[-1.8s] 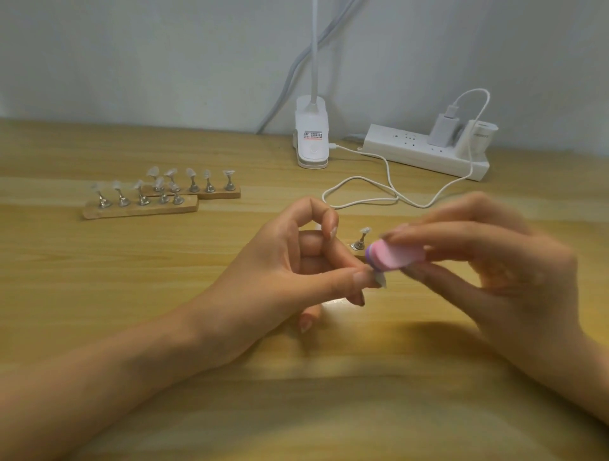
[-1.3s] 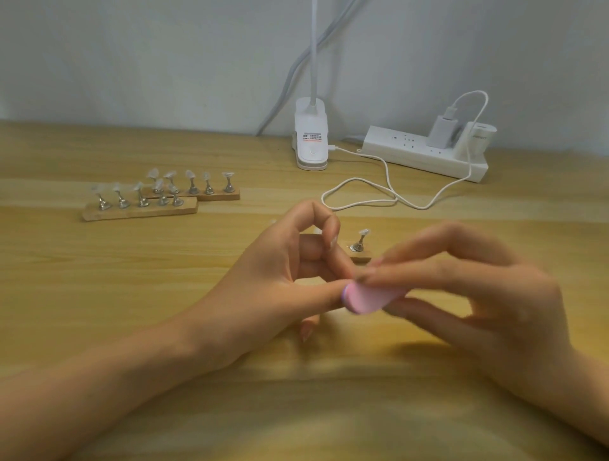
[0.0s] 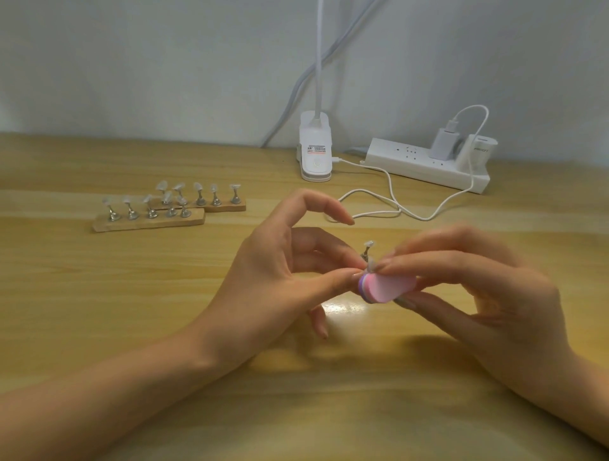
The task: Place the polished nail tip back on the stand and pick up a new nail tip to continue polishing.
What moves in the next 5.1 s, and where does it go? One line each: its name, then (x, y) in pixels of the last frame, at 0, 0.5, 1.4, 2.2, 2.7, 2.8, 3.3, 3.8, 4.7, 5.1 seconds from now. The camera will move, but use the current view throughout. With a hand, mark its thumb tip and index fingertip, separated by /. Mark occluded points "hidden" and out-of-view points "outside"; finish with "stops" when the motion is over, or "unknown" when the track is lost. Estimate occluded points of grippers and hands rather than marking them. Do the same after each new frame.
pink and purple nail buffer: (385, 286) (377, 290) (402, 260) (400, 263) (397, 269) (380, 300) (400, 267) (406, 262) (384, 296) (408, 256)
clear nail tip on metal holder: (368, 267) (372, 271) (379, 280) (382, 285) (384, 290) (384, 289) (384, 287) (387, 289) stops
left hand: (373, 277)/(349, 220) (370, 277)/(335, 232) (375, 282)/(332, 242) (379, 285)/(330, 250) (376, 291)/(330, 253) (375, 292)/(332, 254) (375, 286)/(331, 251) (385, 290)/(331, 254) (376, 288)/(325, 258) (376, 290)/(328, 258)
right hand: (399, 280)/(388, 256) (397, 281)/(388, 253) (411, 265)/(408, 235) (405, 276)/(403, 244) (404, 279)/(399, 249) (399, 287)/(393, 259) (405, 281)/(399, 252) (414, 270)/(407, 247) (398, 285)/(388, 274) (413, 272)/(408, 239)

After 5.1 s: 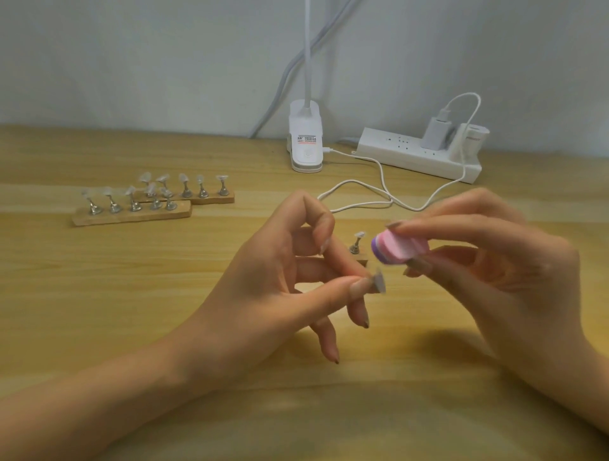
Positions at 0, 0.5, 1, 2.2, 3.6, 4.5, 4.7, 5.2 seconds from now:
pink and purple nail buffer: (399, 246) (381, 276) (379, 279) (395, 253) (363, 300) (407, 211) stops
clear nail tip on metal holder: (377, 282) (384, 294) (392, 306) (374, 279) hidden (359, 245) (330, 186) (315, 163)
left hand: (366, 281)/(316, 249) (370, 285)/(319, 250) (377, 295)/(322, 259) (371, 284)/(325, 248) (362, 276)/(320, 245) (353, 253)/(336, 208) (325, 192)/(313, 136) (316, 167)/(296, 104)
right hand: (404, 262)/(398, 229) (389, 278)/(382, 253) (394, 270)/(389, 239) (398, 274)/(387, 252) (388, 279)/(382, 246) (421, 217)/(404, 198) (437, 206)/(403, 191) (438, 204)/(397, 193)

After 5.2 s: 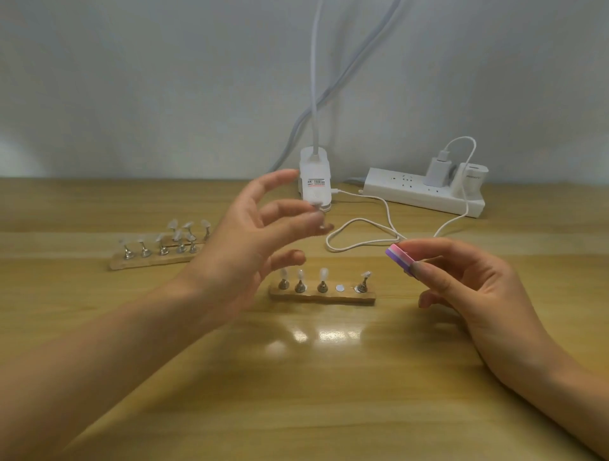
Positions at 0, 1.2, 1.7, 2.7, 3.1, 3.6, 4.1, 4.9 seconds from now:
pink and purple nail buffer: (402, 259) (411, 255) (389, 295) (361, 335) (363, 329) (381, 302) (384, 302) (385, 292)
clear nail tip on metal holder: (321, 216) hidden (341, 287) stops
clear nail tip on metal holder: (364, 282) (372, 286) (350, 312) hidden hidden (365, 320) (359, 322) (364, 315)
left hand: (322, 220)/(303, 163) (375, 284)/(408, 226) (359, 315)/(337, 197) (368, 318)/(351, 231) (365, 319)/(352, 236) (363, 315)/(353, 238) (359, 317)/(350, 233) (360, 310)/(347, 248)
right hand: (428, 257)/(396, 240) (434, 259)/(406, 237) (400, 300)/(385, 271) (376, 318)/(368, 293) (376, 317)/(371, 291) (384, 319)/(373, 291) (383, 306)/(377, 282) (387, 306)/(377, 278)

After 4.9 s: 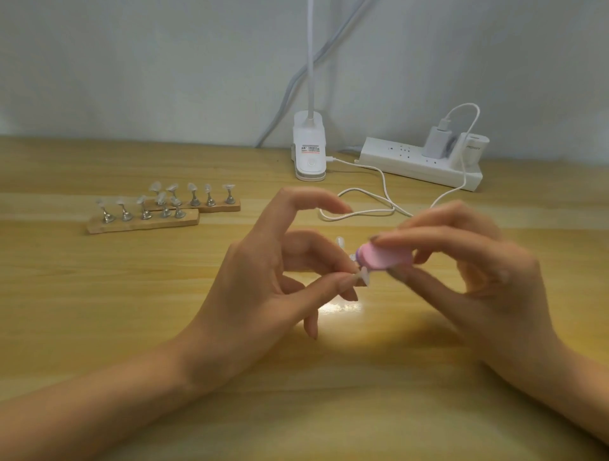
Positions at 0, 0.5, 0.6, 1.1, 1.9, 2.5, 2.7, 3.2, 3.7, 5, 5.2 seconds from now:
pink and purple nail buffer: (383, 256) (366, 294) (382, 259) (385, 260) (379, 270) (387, 262) (380, 274) (388, 264) (384, 270) (397, 249) (395, 251)
clear nail tip on metal holder: (363, 276) (365, 279) (366, 280) (362, 278) (378, 297) (364, 281) (364, 281) (365, 282) hidden (355, 276) (352, 276)
left hand: (357, 273)/(345, 207) (362, 277)/(343, 212) (362, 274)/(341, 214) (357, 269)/(333, 219) (367, 285)/(335, 241) (359, 275)/(325, 240) (358, 274)/(329, 241) (357, 279)/(328, 244) (357, 278)/(328, 245) (359, 281)/(342, 218) (355, 284)/(343, 212)
right hand: (385, 270)/(376, 241) (380, 283)/(369, 253) (385, 273)/(378, 243) (385, 277)/(378, 244) (388, 272)/(382, 240) (391, 267)/(385, 235) (385, 278)/(379, 246) (393, 269)/(387, 237) (385, 283)/(378, 253) (402, 256)/(396, 225) (401, 259)/(395, 227)

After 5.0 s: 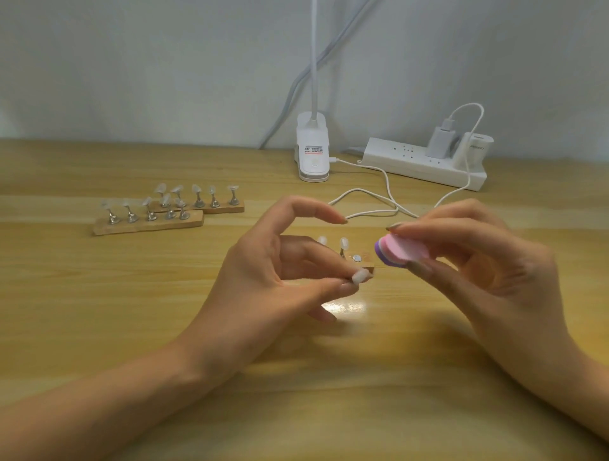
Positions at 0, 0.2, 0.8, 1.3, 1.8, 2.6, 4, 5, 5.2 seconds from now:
pink and purple nail buffer: (402, 250) (400, 252) (378, 282) (389, 260) (379, 273) (364, 286) (368, 291) (386, 258) (386, 255)
clear nail tip on metal holder: (360, 277) (357, 277) (360, 262) (364, 277) hidden hidden hidden (369, 279) (368, 276)
left hand: (364, 282)/(346, 219) (360, 285)/(348, 213) (366, 266)/(336, 218) (373, 281)/(345, 233) (364, 275)/(333, 243) (366, 268)/(316, 254) (367, 277)/(319, 256) (361, 273)/(315, 257) (373, 271)/(317, 256)
right hand: (407, 257)/(401, 226) (406, 260)/(400, 228) (384, 289)/(379, 259) (390, 276)/(382, 244) (386, 280)/(377, 250) (377, 280)/(372, 250) (381, 281)/(376, 248) (387, 273)/(382, 241) (390, 270)/(382, 237)

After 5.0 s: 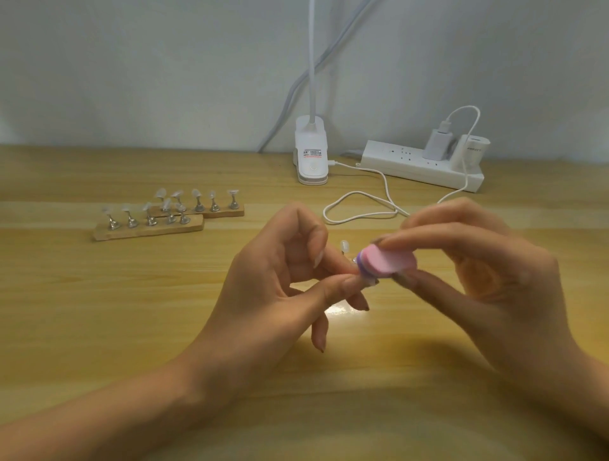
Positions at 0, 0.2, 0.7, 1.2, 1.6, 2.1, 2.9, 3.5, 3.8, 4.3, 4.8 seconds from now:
pink and purple nail buffer: (386, 260) (387, 257) (383, 261) (373, 282) (387, 252) (393, 247) (398, 259) (385, 275) (371, 305) stops
left hand: (362, 275)/(317, 260) (374, 274)/(319, 259) (358, 271)/(313, 260) (358, 274)/(312, 260) (361, 273)/(310, 260) (377, 284)/(322, 266) (365, 277)/(318, 246) (375, 286)/(321, 253) (369, 289)/(323, 256) (372, 292)/(322, 258) (375, 293)/(323, 260)
right hand: (388, 275)/(382, 244) (391, 272)/(383, 240) (384, 278)/(375, 245) (379, 284)/(370, 252) (384, 271)/(379, 238) (402, 258)/(396, 225) (400, 271)/(396, 239) (388, 284)/(383, 254) (383, 292)/(377, 266) (380, 303)/(372, 271) (380, 301)/(371, 271)

